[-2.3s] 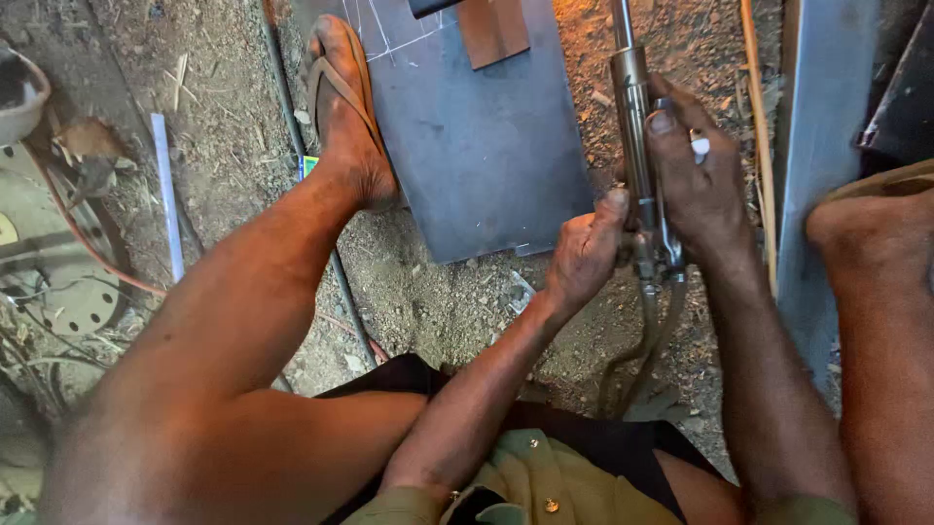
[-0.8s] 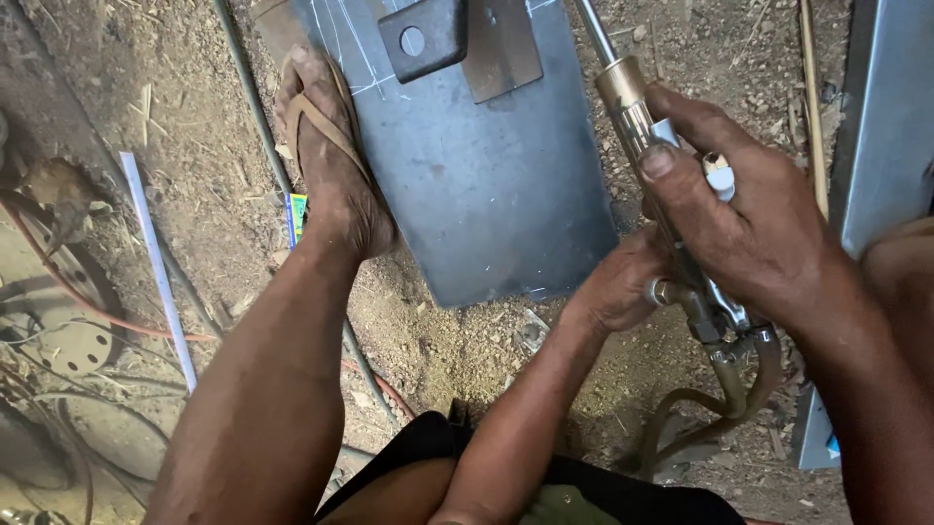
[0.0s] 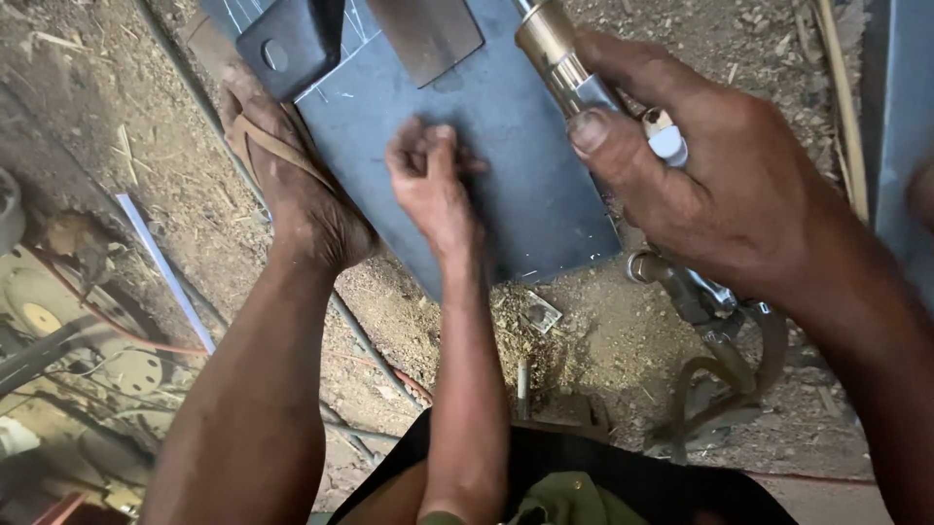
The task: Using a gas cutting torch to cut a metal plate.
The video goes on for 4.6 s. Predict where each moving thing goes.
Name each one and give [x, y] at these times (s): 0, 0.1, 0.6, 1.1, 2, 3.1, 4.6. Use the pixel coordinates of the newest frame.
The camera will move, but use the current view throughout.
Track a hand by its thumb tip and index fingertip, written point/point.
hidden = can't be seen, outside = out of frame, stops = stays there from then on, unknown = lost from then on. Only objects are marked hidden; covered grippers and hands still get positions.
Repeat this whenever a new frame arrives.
brass gas cutting torch: [587, 102] [587, 98] [573, 103] [586, 110] [586, 121] [572, 134] [586, 125]
small white lighter: [664, 139] [665, 137] [643, 138] [689, 148] [676, 149] [670, 155] [680, 146]
left hand: [450, 129]/[418, 116] [440, 113]/[392, 103] [436, 100]/[401, 76] [436, 106]/[410, 90] [539, 107]/[506, 29] [604, 145]/[622, 107] [540, 97]/[496, 6]
right hand: [597, 139]/[578, 43] [599, 131]/[586, 41] [578, 138]/[578, 42] [610, 143]/[594, 48] [595, 155]/[582, 71] [589, 160]/[577, 81] [598, 153]/[583, 63]

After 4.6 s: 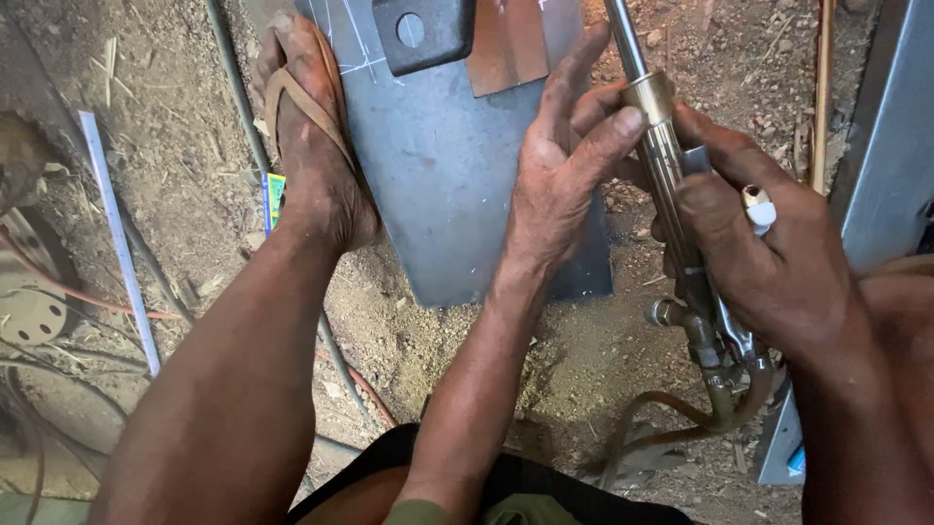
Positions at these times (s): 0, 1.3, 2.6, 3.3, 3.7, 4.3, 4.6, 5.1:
brass gas cutting torch: [665, 168] [667, 169] [669, 178] [664, 181] [668, 185] [665, 190] [665, 195] [665, 198]
small white lighter: [759, 209] [765, 204] [761, 217] [757, 222] [762, 226] [758, 232] [757, 237] [757, 244]
left hand: [632, 131]/[596, 36] [633, 115]/[594, 21] [631, 130]/[595, 36] [629, 133]/[595, 46] [634, 135]/[606, 49] [632, 143]/[606, 61] [629, 144]/[606, 68] [629, 151]/[608, 70]
right hand: [695, 196]/[674, 112] [705, 181]/[692, 127] [697, 191]/[690, 136] [694, 196]/[686, 145] [697, 199]/[691, 149] [696, 208]/[688, 155] [692, 215]/[679, 160] [695, 219]/[684, 165]

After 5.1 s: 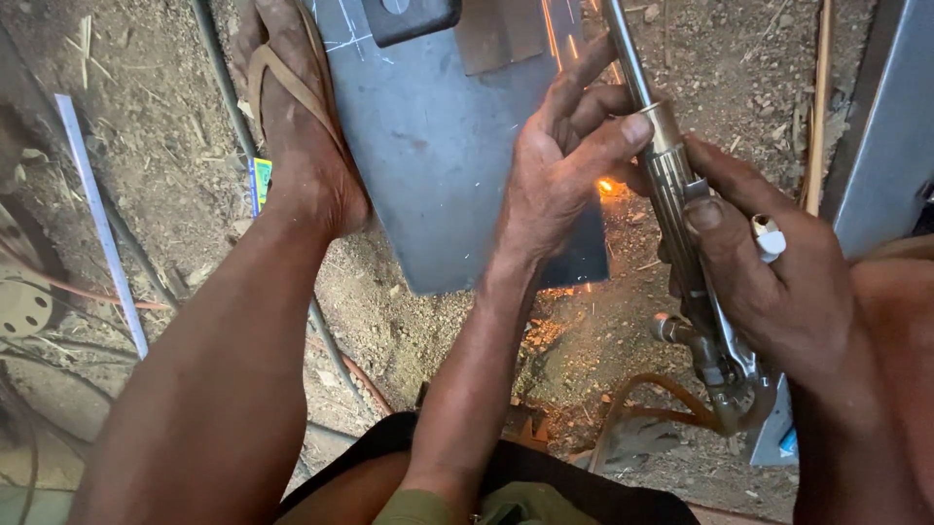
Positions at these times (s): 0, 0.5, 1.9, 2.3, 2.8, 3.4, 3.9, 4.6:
brass gas cutting torch: [673, 187] [674, 193] [675, 206] [675, 207] [676, 213] [679, 219] [674, 227] [676, 241]
small white lighter: [769, 239] [769, 242] [768, 258] [768, 261] [770, 267] [771, 272] [773, 279] [778, 286]
left hand: [637, 135]/[615, 41] [636, 139]/[619, 46] [642, 153]/[632, 68] [644, 158]/[635, 65] [642, 164]/[629, 77] [642, 169]/[634, 84] [635, 155]/[635, 86] [629, 136]/[625, 70]
right hand: [705, 212]/[694, 150] [701, 218]/[694, 154] [708, 236]/[696, 176] [707, 240]/[701, 178] [710, 243]/[701, 179] [708, 252]/[701, 190] [706, 257]/[697, 196] [712, 266]/[712, 212]

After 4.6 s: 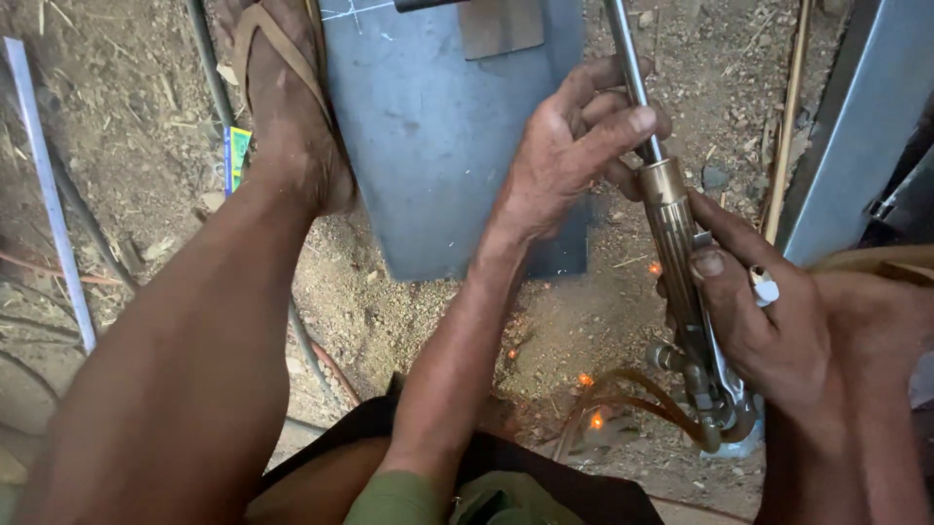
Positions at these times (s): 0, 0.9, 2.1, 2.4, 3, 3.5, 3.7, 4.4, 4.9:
small white lighter: [763, 286] [750, 298] stops
right hand: [706, 263]/[703, 213] [698, 273]/[689, 209] stops

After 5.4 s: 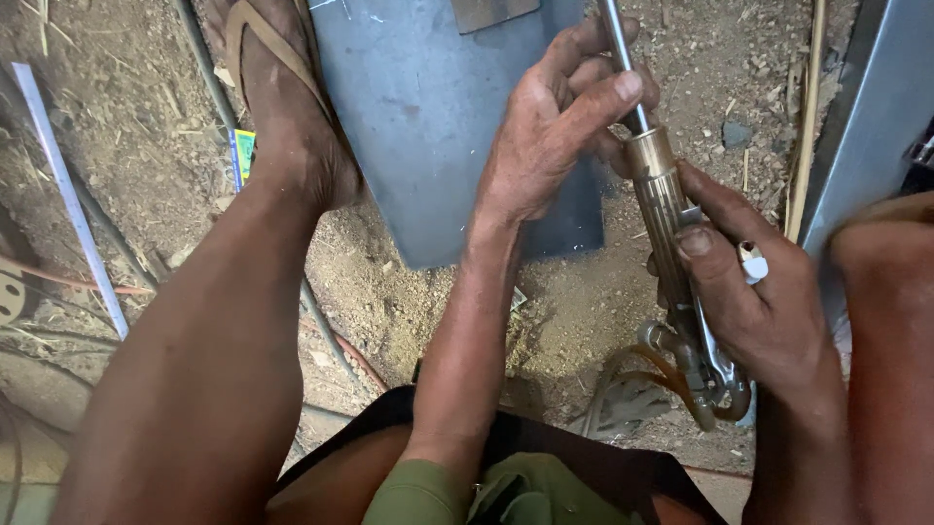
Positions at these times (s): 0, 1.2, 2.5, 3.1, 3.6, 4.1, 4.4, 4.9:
brass gas cutting torch: [663, 209] [756, 215] [665, 210] [665, 213] stops
small white lighter: [753, 262] [888, 262] [753, 260] [755, 262] stops
left hand: [627, 94]/[622, 30] [716, 304]/[723, 313] [634, 103]/[628, 33] [636, 105]/[632, 35] [638, 107]/[633, 37] [638, 108]/[633, 39] [638, 110]/[630, 42] [637, 110]/[635, 50]
right hand: [690, 237]/[681, 169] [860, 231]/[779, 156] [691, 239]/[688, 174] [696, 242]/[692, 180] [694, 237]/[693, 174] [693, 239]/[687, 176] [694, 239]/[693, 178] [695, 242]/[690, 183]

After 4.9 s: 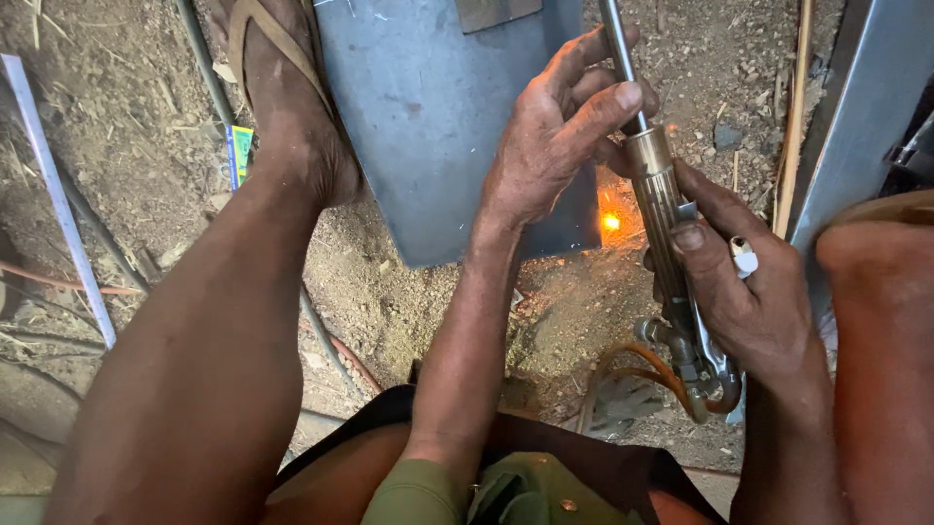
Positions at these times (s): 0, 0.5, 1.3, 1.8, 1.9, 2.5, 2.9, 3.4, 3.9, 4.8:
brass gas cutting torch: [658, 207] [658, 210] [661, 215] [659, 220] [659, 221] [659, 230] [661, 235] [662, 240] [663, 245] [664, 251]
small white lighter: [743, 257] [743, 262] [742, 269] [739, 273] [739, 273] [741, 282] [743, 288] [742, 295] [742, 300] [742, 307]
left hand: [630, 98]/[628, 39] [630, 106]/[629, 41] [633, 115]/[625, 60] [624, 120]/[625, 72] [626, 120]/[626, 76] [628, 123]/[625, 83] [627, 124]/[630, 87] [629, 131]/[630, 96] [628, 136]/[629, 102] [631, 149]/[629, 122]
right hand: [685, 231]/[680, 174] [683, 238]/[682, 178] [683, 244]/[682, 183] [682, 253]/[678, 190] [684, 254]/[679, 193] [683, 259]/[679, 197] [684, 267]/[678, 203] [682, 271]/[679, 211] [682, 279]/[684, 219] [688, 285]/[684, 229]

